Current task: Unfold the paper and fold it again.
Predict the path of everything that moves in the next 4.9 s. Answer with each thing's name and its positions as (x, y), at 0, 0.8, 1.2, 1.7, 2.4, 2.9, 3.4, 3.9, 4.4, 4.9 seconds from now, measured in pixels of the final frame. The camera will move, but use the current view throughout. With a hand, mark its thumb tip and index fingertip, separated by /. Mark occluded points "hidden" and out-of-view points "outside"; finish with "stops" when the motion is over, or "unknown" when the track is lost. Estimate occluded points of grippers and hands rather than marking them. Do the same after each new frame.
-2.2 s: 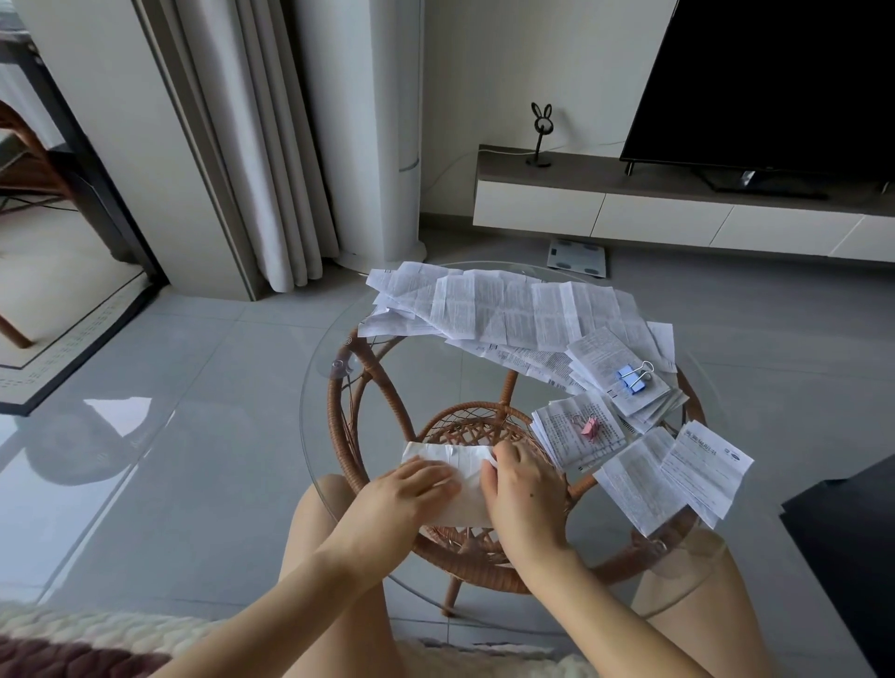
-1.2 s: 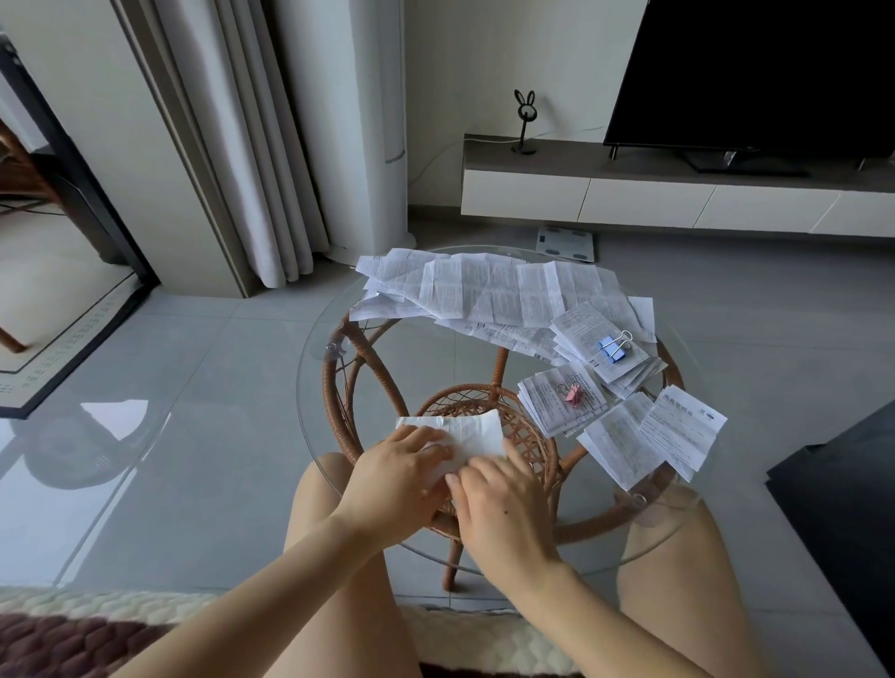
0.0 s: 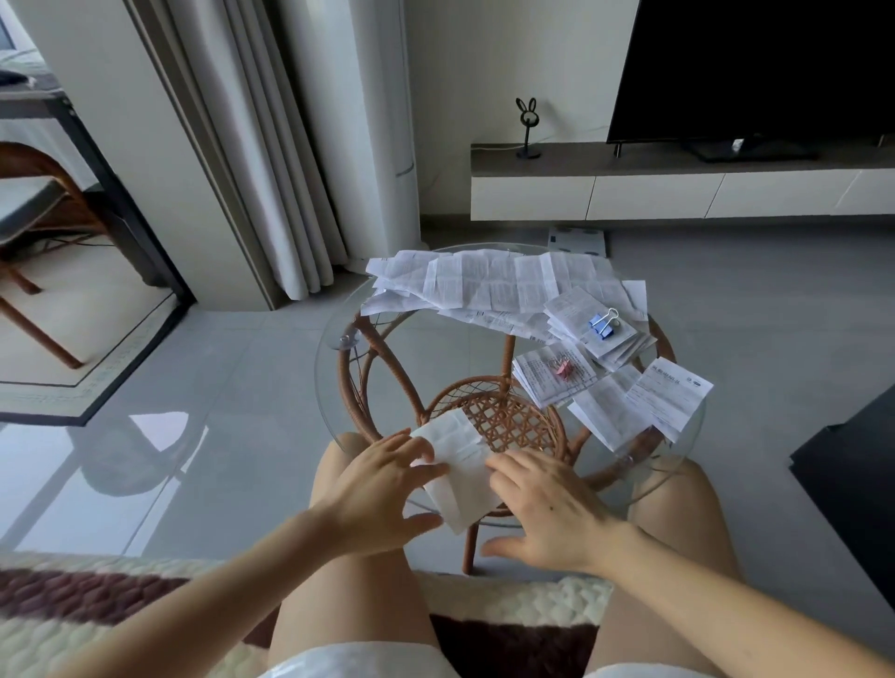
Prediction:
small white folded paper: (459, 468) (459, 458) (451, 457) (450, 455) (458, 455) (462, 456) (457, 456) (486, 398) (547, 343) (546, 364)
pink binder clip: (564, 368) (564, 368) (564, 368) (564, 368) (564, 368) (564, 368) (564, 368) (564, 368) (570, 364) (566, 345)
left hand: (439, 532)/(449, 479) (438, 462)/(429, 475) (425, 460)/(416, 481) (420, 455)/(409, 481) (425, 485)/(451, 469) (434, 476)/(450, 474) (445, 465)/(439, 422) (458, 398)/(461, 401) (522, 362)/(526, 360) (534, 375)/(539, 365)
right hand: (476, 547)/(494, 494) (472, 446)/(489, 463) (471, 433)/(494, 454) (459, 432)/(495, 449) (469, 445)/(480, 416) (495, 466)/(475, 445) (517, 471)/(492, 455) (577, 391)/(575, 383) (558, 360)/(563, 360) (561, 338)/(562, 340)

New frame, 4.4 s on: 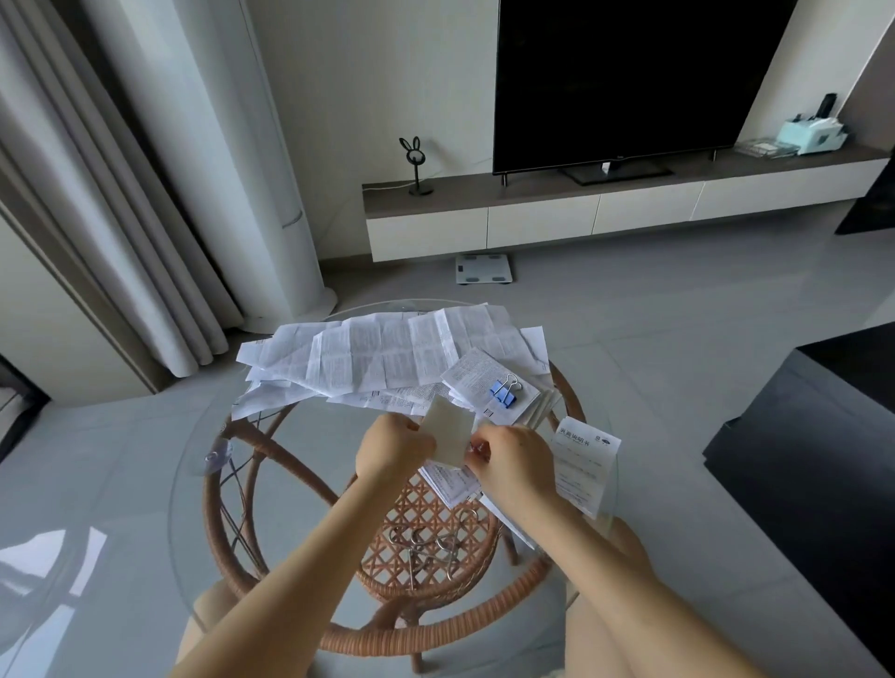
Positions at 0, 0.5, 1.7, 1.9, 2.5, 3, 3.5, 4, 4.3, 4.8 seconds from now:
small white folded paper: (446, 431) (449, 452) stops
pink binder clip: (475, 446) (467, 428) (453, 451) stops
long printed paper leaflet: (400, 350) (400, 350) (382, 331) (343, 294) (335, 322) (354, 485) (379, 573) (359, 534) (329, 534) (287, 528)
left hand: (424, 451)/(428, 448) (441, 461)/(444, 449) (309, 354)/(331, 344) (286, 319)/(309, 308) (167, 339)/(179, 331) (223, 488)/(264, 441) (299, 600)/(316, 523) (272, 586)/(277, 476) (213, 516)/(230, 453) (282, 534)/(296, 477)
right hand: (462, 443)/(469, 440) (461, 419)/(463, 419) (425, 366)/(425, 342) (405, 324)/(415, 285) (438, 274)/(420, 279) (462, 489)/(418, 521) (312, 530)/(294, 553) (278, 477)/(285, 471) (285, 462)/(295, 452) (337, 441)/(347, 450)

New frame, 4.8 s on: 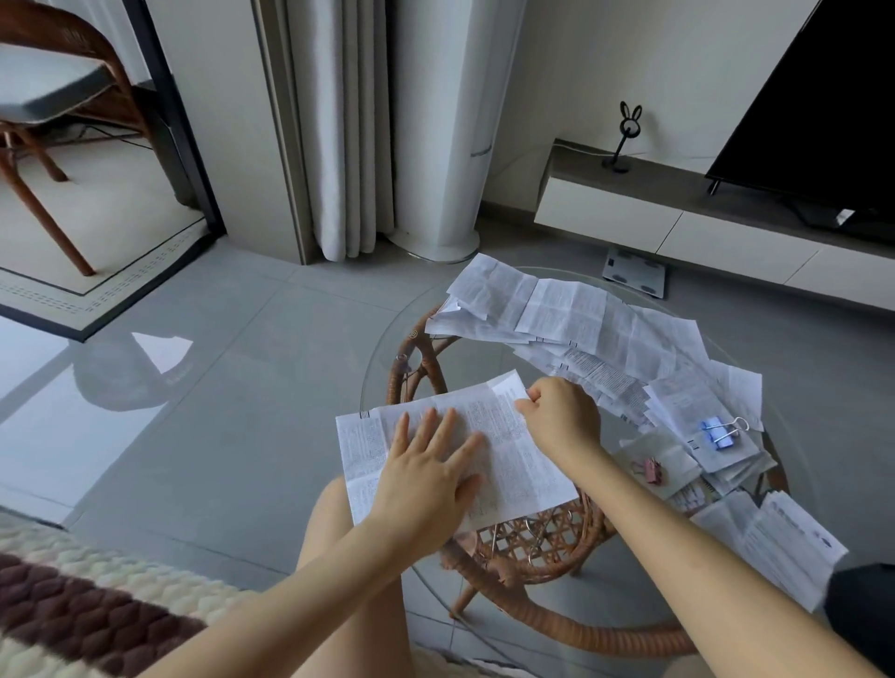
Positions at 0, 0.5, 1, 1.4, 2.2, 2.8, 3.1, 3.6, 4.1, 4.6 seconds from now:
long printed paper leaflet: (454, 457) (452, 450) (450, 450) (452, 448) (472, 433) (482, 425) (471, 440) (493, 499) (535, 536) (518, 509)
left hand: (484, 471)/(485, 417) (484, 456)/(481, 407) (483, 451)/(478, 404) (490, 450)/(483, 403) (471, 445)/(460, 416) (483, 452)/(477, 395) (417, 510)/(431, 444) (410, 536)/(413, 543) (507, 544)/(492, 544) (462, 501)/(455, 465)
right hand: (522, 398)/(541, 414) (508, 391)/(538, 406) (512, 387)/(536, 402) (518, 385)/(539, 397) (531, 369)/(536, 343) (530, 434)/(521, 387) (524, 436)/(514, 398) (548, 498)/(511, 463) (566, 598)/(552, 582) (563, 519)/(586, 551)

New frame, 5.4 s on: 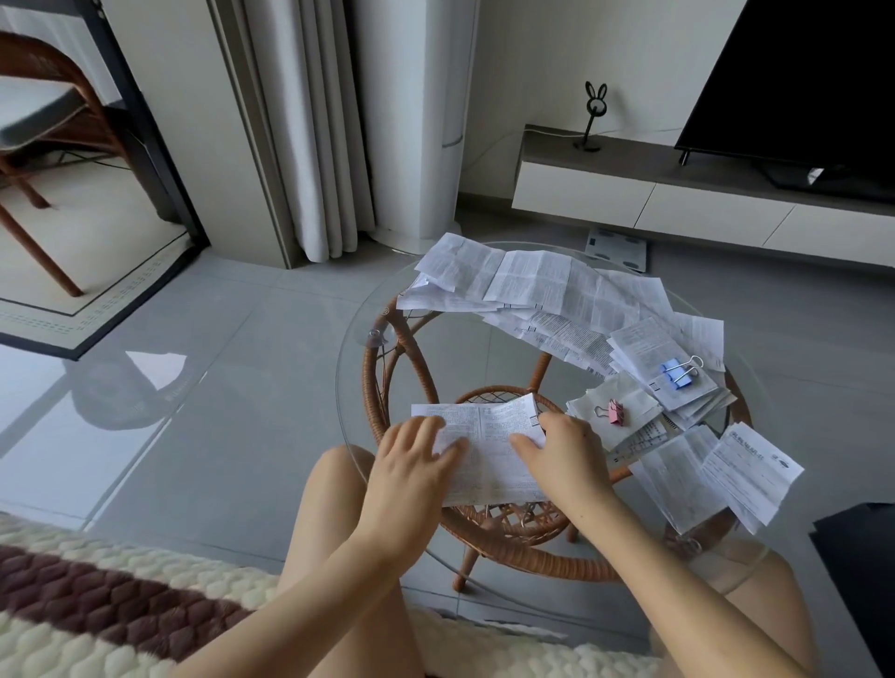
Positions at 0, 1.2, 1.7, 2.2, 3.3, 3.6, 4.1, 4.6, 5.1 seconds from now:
long printed paper leaflet: (482, 450) (479, 447) (491, 451) (491, 462) (545, 527) (536, 514) (533, 512) (537, 513) (523, 493)
left hand: (427, 494)/(450, 450) (468, 466)/(466, 455) (481, 482)/(466, 458) (439, 492)/(458, 468) (485, 510)/(462, 525) (481, 494)/(459, 497) (481, 480)/(467, 470) (481, 473)/(476, 465) (520, 527)/(540, 494)
right hand: (516, 422)/(541, 442) (511, 419)/(534, 415) (517, 490)/(534, 428) (568, 500)/(549, 425) (576, 526)/(597, 560) (566, 519)/(587, 549) (563, 528)/(583, 546) (570, 495)/(580, 516) (553, 515)/(543, 467)

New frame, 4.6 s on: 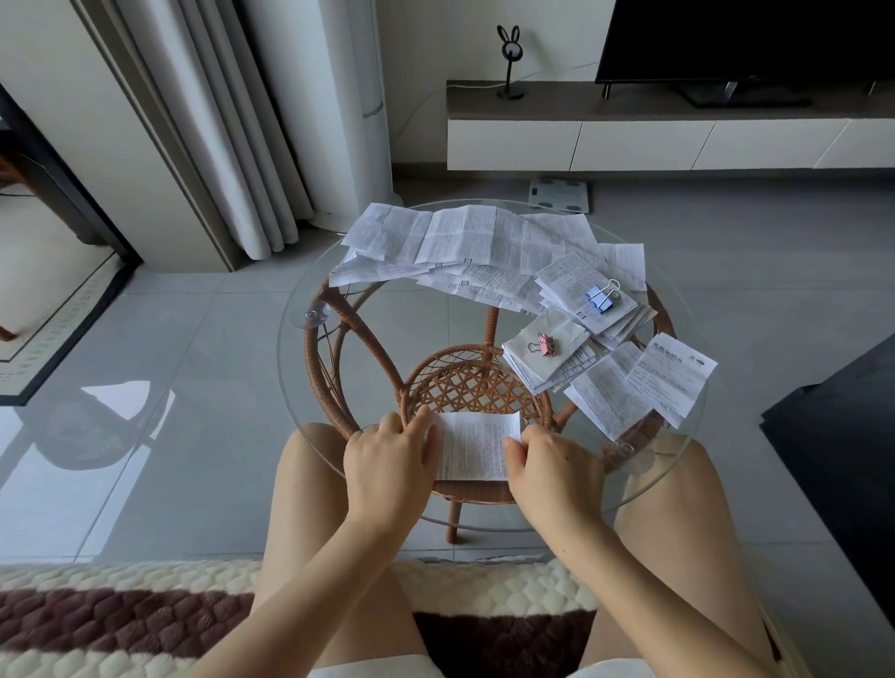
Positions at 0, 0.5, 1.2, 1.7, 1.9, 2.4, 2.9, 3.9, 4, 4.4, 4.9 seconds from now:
long printed paper leaflet: (473, 446) (457, 431) (479, 472) (526, 422) (552, 351) (591, 236) (589, 274) stops
blue binder clip: (600, 298) (600, 298) (600, 298) (600, 298) (600, 298) (598, 302) (622, 321) (596, 302) stops
long creased printed leaflet: (464, 236) (464, 236) (464, 236) (464, 236) (464, 236) (464, 236) (464, 236) (464, 236) (464, 236) (478, 239) (501, 147)
left hand: (424, 423)/(422, 418) (467, 464)/(483, 432) (428, 474)/(453, 442) (460, 392)/(453, 410) (492, 350)/(494, 357) (543, 257)/(549, 255) (540, 285)/(541, 278) (484, 271)/(496, 236) (486, 266)/(494, 246) (478, 232)/(502, 217) (435, 90)/(433, 104)
right hand: (510, 427)/(523, 443) (495, 447)/(484, 407) (482, 529)/(519, 458) (609, 428)/(574, 398) (634, 363)/(602, 337) (611, 279)/(618, 283) (642, 307)/(643, 316) (611, 269)/(609, 259) (600, 276)/(600, 267) (592, 288)/(593, 275) (596, 288)/(593, 279)

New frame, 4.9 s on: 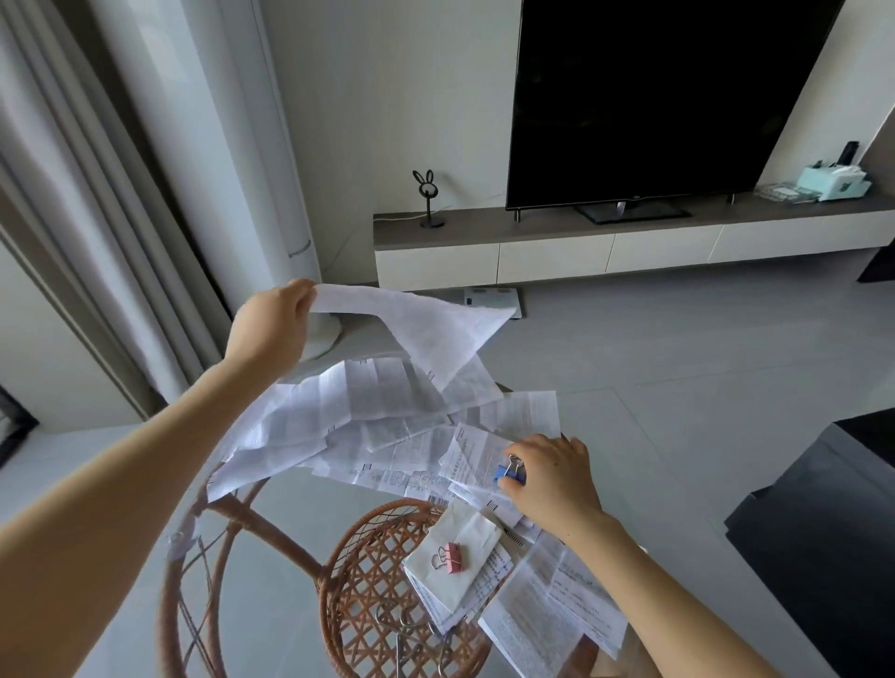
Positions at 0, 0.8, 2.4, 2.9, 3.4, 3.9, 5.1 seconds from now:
blue binder clip: (509, 472) hidden (460, 545) stops
long creased printed leaflet: (392, 319) (288, 429) outside outside (342, 627) (310, 646) outside
left hand: (303, 289)/(307, 296) (210, 393)/(236, 402) outside/(326, 563) outside/(314, 552) (304, 674)/(305, 578) (196, 557)/(190, 588) (211, 567)/(209, 573)
right hand: (505, 463)/(504, 448) (382, 412)/(407, 366) unknown

